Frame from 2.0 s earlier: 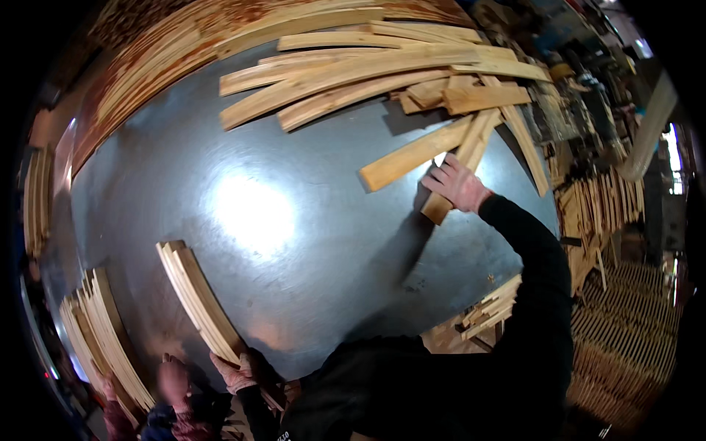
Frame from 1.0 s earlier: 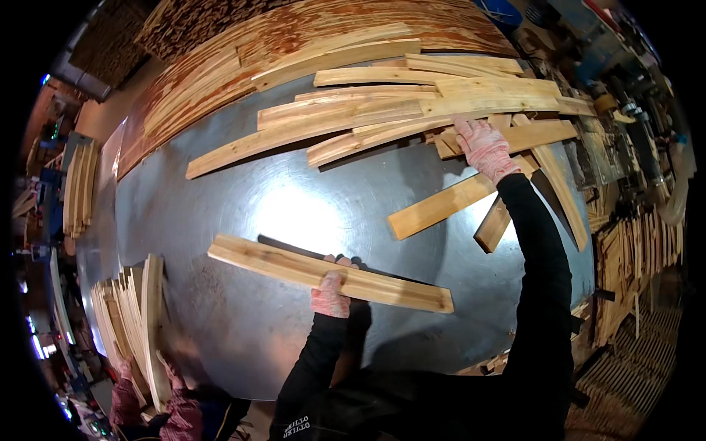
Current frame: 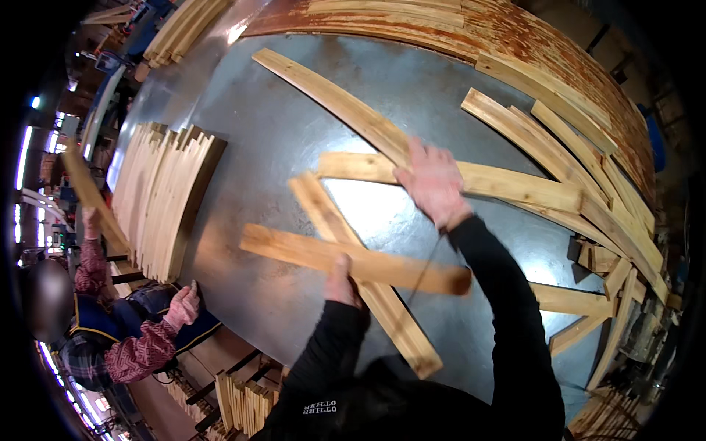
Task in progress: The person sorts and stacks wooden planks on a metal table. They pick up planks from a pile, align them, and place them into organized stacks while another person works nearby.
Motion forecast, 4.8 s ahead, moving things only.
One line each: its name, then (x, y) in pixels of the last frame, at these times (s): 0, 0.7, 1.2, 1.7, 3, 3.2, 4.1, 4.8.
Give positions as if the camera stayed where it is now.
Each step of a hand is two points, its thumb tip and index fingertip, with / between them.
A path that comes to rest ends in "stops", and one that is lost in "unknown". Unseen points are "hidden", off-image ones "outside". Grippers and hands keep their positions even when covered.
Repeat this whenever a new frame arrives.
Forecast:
pale wooden plank: (364, 281) (332, 276) (346, 300) hidden hidden hidden hidden hidden
orange-brown wooden plank: (353, 260) (311, 253) (335, 252) (286, 248) hidden hidden hidden hidden
long wooden plank: (342, 107) (285, 244) (309, 211) (290, 197) hidden hidden hidden hidden
pale yellow wooden plank: (463, 179) (410, 173) (309, 241) (269, 226) hidden hidden hidden hidden
brownish wooden plank: hidden (531, 174) (531, 174) (403, 155) hidden hidden hidden hidden
stack of wooden planks: hidden hidden hidden hidden (305, 238) (292, 238) (277, 255) (277, 255)
yellow knotty wooden plank: hidden hidden (500, 257) (500, 257) (500, 257) (500, 257) (446, 269) (272, 212)
tan wooden plank: hidden hidden hidden hidden (596, 326) (596, 326) (506, 240) (538, 276)
left hand: (341, 255)/(345, 247) (288, 259)/(292, 250) (321, 243)/(322, 234) (281, 237)/(277, 220) (310, 284)/(290, 264) (301, 298)/(260, 261) (399, 328)/(405, 317) (273, 305)/(264, 294)
right hand: (404, 175)/(417, 139) (447, 198)/(450, 163) (332, 281)/(348, 248) (413, 172)/(433, 159) (314, 283)/(330, 275) (427, 234)/(471, 225) (526, 235)/(528, 189) (519, 265)/(511, 255)

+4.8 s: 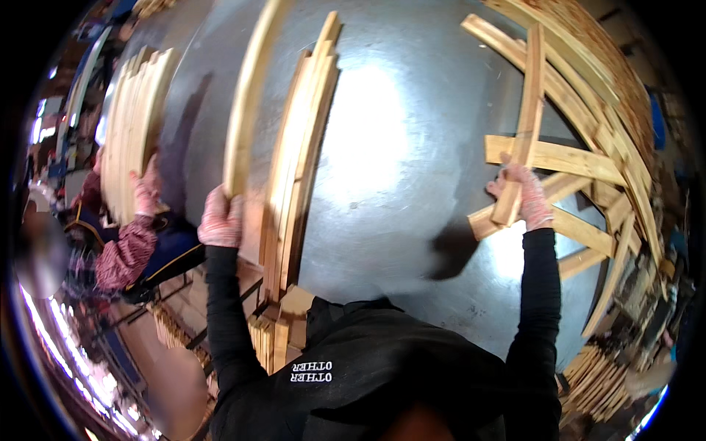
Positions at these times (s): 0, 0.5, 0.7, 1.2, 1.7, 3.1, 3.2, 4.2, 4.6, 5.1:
stack of wooden planks: (298, 165) (307, 178) (303, 176) (307, 168) stops
yellow knotty wooden plank: (248, 99) (255, 152) stops
tan wooden plank: (527, 121) (319, 201) (312, 186) hidden hidden hidden hidden hidden hidden hidden
yellow wooden plank: (557, 158) (557, 158) (557, 158) (510, 200) (433, 183) hidden hidden hidden hidden hidden
tan wooden plank: hidden hidden hidden (527, 153) (448, 163) hidden hidden hidden hidden hidden
pale wooden plank: hidden hidden hidden hidden (581, 160) (443, 118) (421, 130) (405, 138) (370, 138) (414, 145)
yellow wooden plank: hidden hidden hidden hidden hidden (531, 138) (531, 138) (531, 138) (517, 177) (401, 141)
tan wooden plank: hidden hidden hidden hidden hidden hidden hidden hidden (621, 185) (573, 148)
left hand: (247, 200)/(238, 189) (280, 223)/(259, 205) (293, 236)/(270, 209) (448, 241)/(441, 193) (428, 173)/(417, 158) (380, 159)/(369, 115) (397, 158)/(393, 107) (380, 227)/(364, 179) (328, 202)/(322, 182) (359, 224)/(363, 187)
right hand: (511, 167)/(502, 159) (321, 253)/(345, 227) (344, 234)/(348, 192) (415, 199)/(439, 114) (457, 200)/(469, 160) (484, 171)/(487, 154) (476, 176)/(479, 158) (388, 183)/(395, 154) (485, 177)/(467, 155) (517, 138)/(531, 100)

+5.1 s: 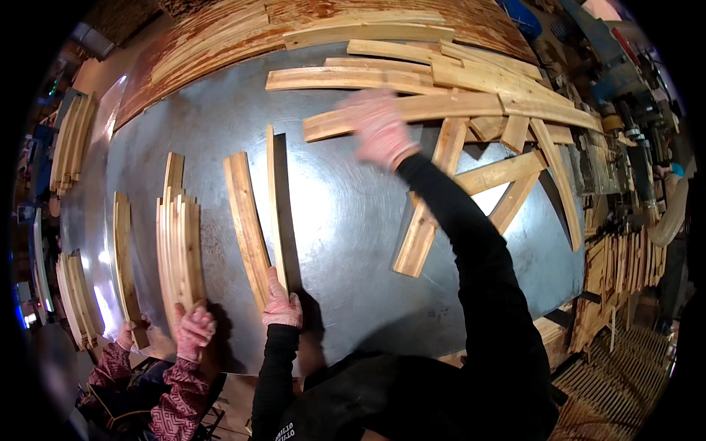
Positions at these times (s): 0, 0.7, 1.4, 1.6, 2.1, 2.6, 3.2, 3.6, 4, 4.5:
streaked wooden plank: (434, 193) (434, 193) (434, 193) (432, 194) (371, 273) (380, 276) (380, 249) (378, 241) (374, 253) (259, 278)
pale wooden plank: (275, 215) (314, 215) hidden hidden hidden hidden hidden hidden hidden hidden
tan wooden plank: (408, 110) (306, 225) (311, 216) (306, 213) hidden hidden hidden hidden hidden hidden
pale wooden plank: (546, 110) (449, 104) (298, 228) (302, 229) (310, 257) (351, 278) (370, 256) (349, 252) (334, 260) (236, 297)
short wooden plank: (511, 204) (511, 204) (511, 204) (511, 204) (511, 204) (511, 204) (521, 231) hidden hidden hidden
pair of reddish wooden planks: hidden hidden hidden hidden hidden hidden (436, 75) (370, 66) (324, 119) (385, 210)
left hand: (284, 299)/(266, 269) (335, 264)/(328, 253) (333, 252)/(334, 244) (335, 255)/(330, 244) (328, 282)/(350, 272) (376, 288)/(383, 279) (383, 280)/(382, 275) (390, 278)/(388, 271) (389, 277)/(381, 270) (274, 321)/(245, 312)
right hand: (360, 143)/(347, 102) (439, 121)/(443, 81) (335, 189)/(350, 156) (412, 187)/(447, 162) (369, 283)/(384, 255) (467, 228)/(475, 204) (544, 231)/(549, 210) (406, 88)/(411, 63) (372, 152)/(378, 138) (425, 259)/(386, 253)

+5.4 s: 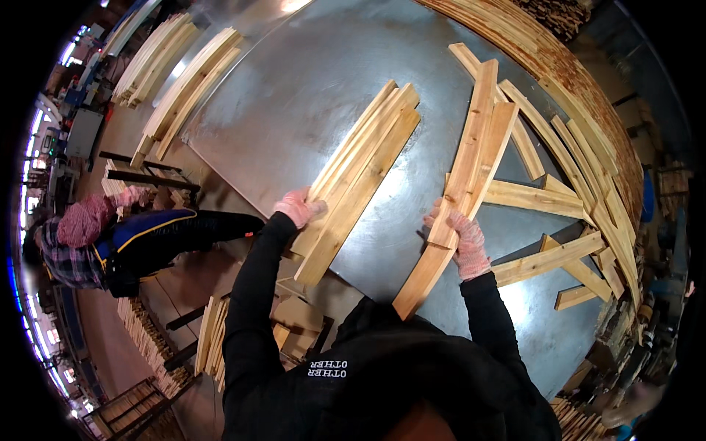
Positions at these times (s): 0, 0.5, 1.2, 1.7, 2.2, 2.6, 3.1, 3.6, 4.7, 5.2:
bundle of wooden planks: hidden (452, 166) (464, 141) (433, 143) (473, 99) stops
pair of tan wooden planks: hidden (526, 101) (526, 101) (515, 88) (534, 153) (542, 204) (519, 196) (527, 198) (495, 178) (415, 130)
pale wooden plank: hidden hidden hidden hidden hidden hidden hidden hidden (536, 175) (485, 180)
knotty wooden plank: (518, 196) (518, 196) (518, 196) (518, 196) (518, 196) (501, 227) (574, 222) stops
left hand: (322, 207)/(314, 196) (414, 199)/(391, 187) (404, 219)/(376, 177) (362, 238)/(340, 194) (450, 239)/(438, 200) (477, 216)/(481, 211) (464, 221)/(457, 212) (482, 229)/(474, 218) (480, 210)/(467, 199) (407, 202)/(370, 169)
right hand: (451, 215)/(441, 203) (404, 223)/(414, 214) (503, 137)/(517, 124) (484, 126)/(509, 115) (495, 183)/(488, 185) (508, 221)/(507, 223) (489, 179)/(500, 193) (488, 235)/(504, 213) (482, 220)/(497, 213) (466, 188)/(474, 192)

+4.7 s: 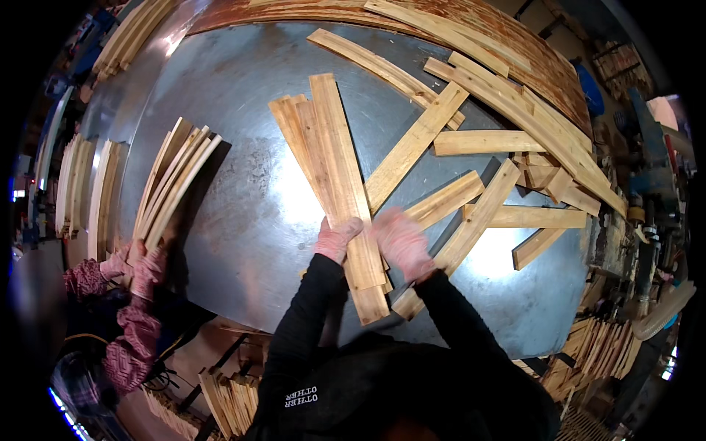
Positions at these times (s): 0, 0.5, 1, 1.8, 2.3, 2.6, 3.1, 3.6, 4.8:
pair of tan wooden planks: (336, 193) (264, 172) (281, 184) (262, 189) (255, 204) (155, 161) (155, 161) (155, 161) hidden
pale wooden plank: (417, 146) (357, 183) (293, 184) (275, 184) hidden hidden hidden hidden hidden
knotty wooden plank: (425, 212) (425, 212) (407, 265) (390, 185) (390, 185) (387, 186) (395, 159) (348, 184) (413, 198)
long streaked wooden plank: (381, 69) (381, 69) (381, 69) (377, 59) (415, 77) (313, 111) (249, 145) (251, 197) (251, 197)
yellow wooden plank: hidden hidden hidden hidden hidden hidden hidden (492, 161) (435, 211)
pale knotty wooden plank: hidden hidden hidden hidden hidden hidden (526, 174) (526, 174) (458, 167)
left hand: (358, 221)/(348, 211) (288, 244)/(246, 228) (282, 260)/(241, 228) (266, 273)/(226, 240) (287, 251)/(239, 223) (366, 177)/(337, 158) (242, 215)/(233, 204) (351, 227)/(348, 214) (433, 236)/(430, 230)
right hand: (367, 228)/(391, 208) (339, 202)/(356, 197) (418, 271)/(395, 245) (410, 110)/(438, 84) (448, 129)/(470, 125) (372, 214)/(374, 182) (417, 195)/(426, 167) (377, 223)/(379, 195) (515, 191)/(516, 166)

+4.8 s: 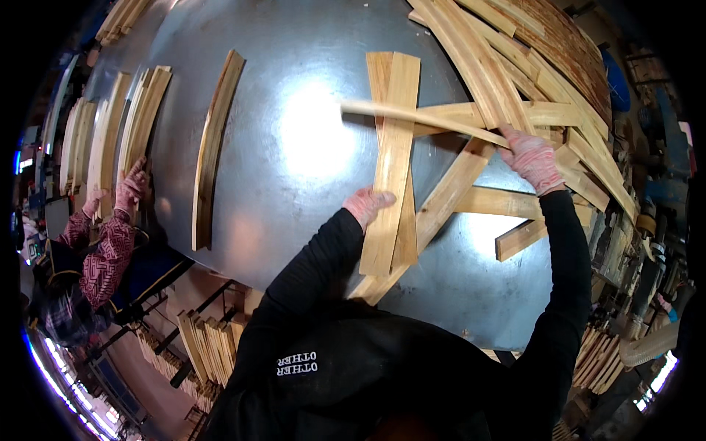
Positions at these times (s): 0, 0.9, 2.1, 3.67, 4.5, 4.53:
knotty wooden plank: (392, 154) (351, 155) (307, 148) hidden hidden hidden
yellow wooden plank: (392, 165) (341, 139) (264, 118) hidden hidden hidden
pale knotty wooden plank: (430, 119) (322, 158) (259, 154) (285, 128) (297, 131) (295, 127)
tan wooden plank: hidden (390, 66) (299, 167) (317, 139) (312, 133) (311, 129)
pair of wooden planks: hidden (499, 116) (499, 116) (388, 128) (328, 141) (327, 139)
left hand: (393, 194)/(395, 188) (357, 197)/(359, 189) (302, 208)/(309, 195) (322, 190)/(282, 174) (323, 198)/(274, 161) (315, 199)/(268, 163)
right hand: (500, 153)/(505, 125) (393, 85)/(424, 75) (325, 223)/(332, 210) (359, 162)/(389, 153) (373, 209)/(397, 184) (379, 215)/(412, 192)

